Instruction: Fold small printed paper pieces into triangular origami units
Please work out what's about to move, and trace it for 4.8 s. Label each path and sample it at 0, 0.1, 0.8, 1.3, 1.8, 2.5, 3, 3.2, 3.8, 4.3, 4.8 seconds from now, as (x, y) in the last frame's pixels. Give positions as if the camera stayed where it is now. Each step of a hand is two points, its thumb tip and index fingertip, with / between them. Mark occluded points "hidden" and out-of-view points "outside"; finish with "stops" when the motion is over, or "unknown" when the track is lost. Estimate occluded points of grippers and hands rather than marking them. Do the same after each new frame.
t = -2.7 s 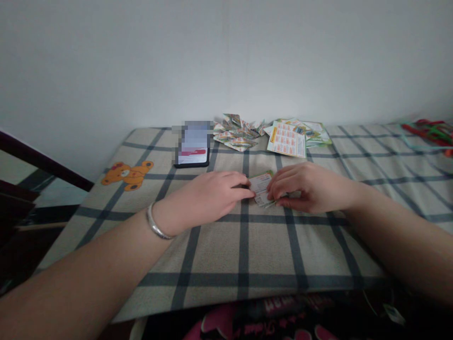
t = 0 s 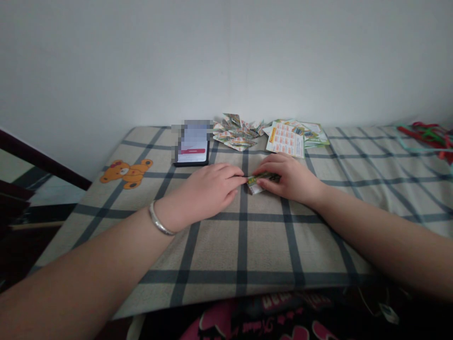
left hand: (237, 189)/(247, 181) (237, 189)/(248, 181) (237, 187)/(245, 179) (240, 193)/(242, 181) (243, 184)/(240, 183) (240, 180)/(242, 180) (244, 177)/(242, 185) (242, 175)/(240, 184) (237, 175)/(235, 180) (238, 175)/(237, 179) (241, 178)/(241, 176)
right hand: (258, 183)/(253, 177) (257, 189)/(253, 178) (260, 195)/(250, 183) (260, 188)/(253, 176) (262, 186)/(255, 177) (262, 187)/(251, 177) (261, 186)/(248, 174) (255, 192)/(246, 170) (257, 182)/(261, 174) (257, 179)/(263, 180) (259, 176)/(265, 177)

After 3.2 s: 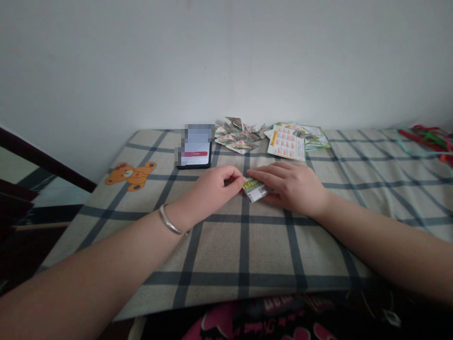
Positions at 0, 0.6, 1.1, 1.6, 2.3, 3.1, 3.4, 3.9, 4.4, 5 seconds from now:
small green and white printed paper: (256, 189) (256, 187) (254, 188) (254, 186) (253, 183) (251, 181) (252, 182) (253, 183) (257, 184) (259, 180)
left hand: (244, 179)/(242, 187) (239, 179)/(237, 183) (240, 178)/(239, 182) (244, 181)/(243, 180) (240, 176)/(237, 177) (240, 174)/(239, 172) (241, 176)/(241, 175) (243, 176)/(241, 176) (245, 181)/(244, 179) (245, 177)/(244, 180)
right hand: (257, 195)/(248, 174) (259, 185)/(263, 177) (259, 182)/(265, 183) (261, 180)/(266, 181) (259, 182)/(258, 175) (258, 179)/(263, 176) (258, 180)/(263, 177) (260, 179)/(264, 179) (261, 179)/(263, 180) (266, 175)/(270, 177)

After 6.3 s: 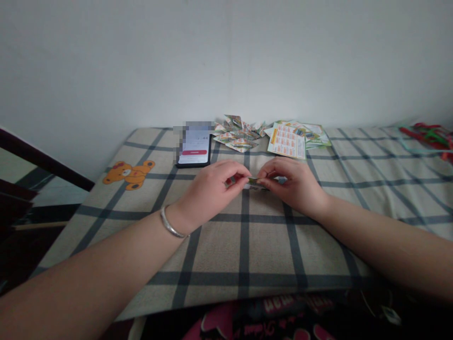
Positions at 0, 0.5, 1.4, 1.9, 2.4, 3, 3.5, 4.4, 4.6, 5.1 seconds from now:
small green and white printed paper: (256, 183) (253, 181) (250, 184) (250, 184) stops
left hand: (244, 180)/(249, 180) (240, 175)/(243, 171) (236, 178)/(237, 178) (238, 179)/(237, 180) (240, 186)/(236, 188) (239, 190)/(236, 187) (236, 191)/(237, 185) (239, 198)/(238, 201) (234, 196)/(239, 201) (232, 195)/(237, 201)
right hand: (259, 181)/(261, 182) (258, 182)/(258, 174) (260, 179)/(256, 177) (260, 179)/(256, 179) (262, 188)/(251, 190) (255, 199)/(242, 195) (255, 201)/(241, 198) (257, 202)/(242, 198) stops

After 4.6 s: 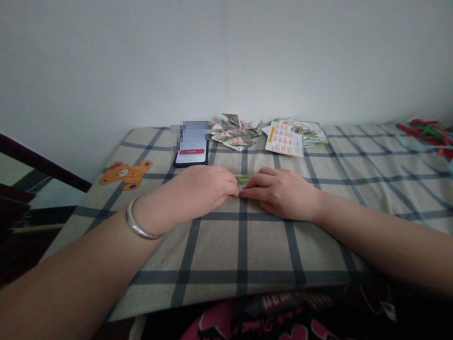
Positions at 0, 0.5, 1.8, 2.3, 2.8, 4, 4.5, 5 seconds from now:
small green and white printed paper: (244, 185) (245, 185) (249, 185) (249, 185) (249, 183) (249, 175) (245, 176) (246, 177)
left hand: (230, 194)/(236, 199) (229, 193)/(234, 199) (226, 193)/(232, 200) (237, 195)/(245, 183) (236, 185)/(245, 175) (236, 181)/(248, 176) (233, 176)/(243, 170) (235, 177)/(242, 174)
right hand: (253, 201)/(240, 195) (254, 198)/(242, 195) (274, 191)/(268, 201) (268, 182)/(262, 184) (257, 196)/(253, 175) (265, 177)/(262, 177) (259, 198)/(246, 192) (258, 199)/(245, 193)

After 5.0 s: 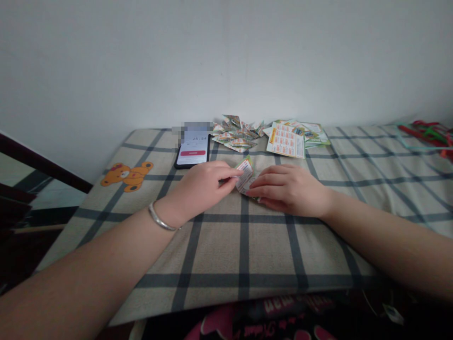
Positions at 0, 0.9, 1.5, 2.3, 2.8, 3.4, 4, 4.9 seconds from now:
left hand: (237, 179)/(244, 176) (240, 196)/(246, 196) (239, 196)/(247, 198) (242, 199)/(253, 197) (241, 200)/(252, 197) (241, 199)/(250, 199) (237, 191)/(246, 195) (235, 192)/(245, 195)
right hand: (260, 202)/(247, 195) (263, 194)/(259, 195) (264, 185)/(261, 188) (257, 183)/(260, 181) (261, 188)/(254, 187) (259, 185)/(257, 182) (262, 180)/(256, 180) (260, 180)/(250, 182)

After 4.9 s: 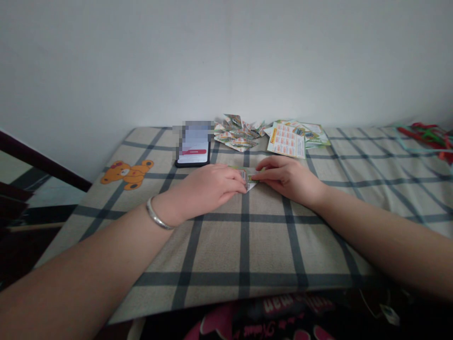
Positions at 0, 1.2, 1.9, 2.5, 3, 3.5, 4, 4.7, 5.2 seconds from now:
left hand: (237, 191)/(247, 193) (240, 194)/(251, 192) (241, 196)/(245, 195) (240, 197)/(243, 197) (236, 198)/(244, 197) (232, 196)/(241, 196) (232, 196)/(241, 197) (239, 192)/(241, 192) (245, 194)/(243, 190)
right hand: (262, 179)/(252, 181) (262, 183)/(249, 183) (259, 192)/(250, 191) (259, 193)/(252, 192) (265, 189)/(261, 191) (271, 185)/(268, 186) (275, 183)/(274, 186) (272, 176)/(276, 171) (265, 184)/(265, 183)

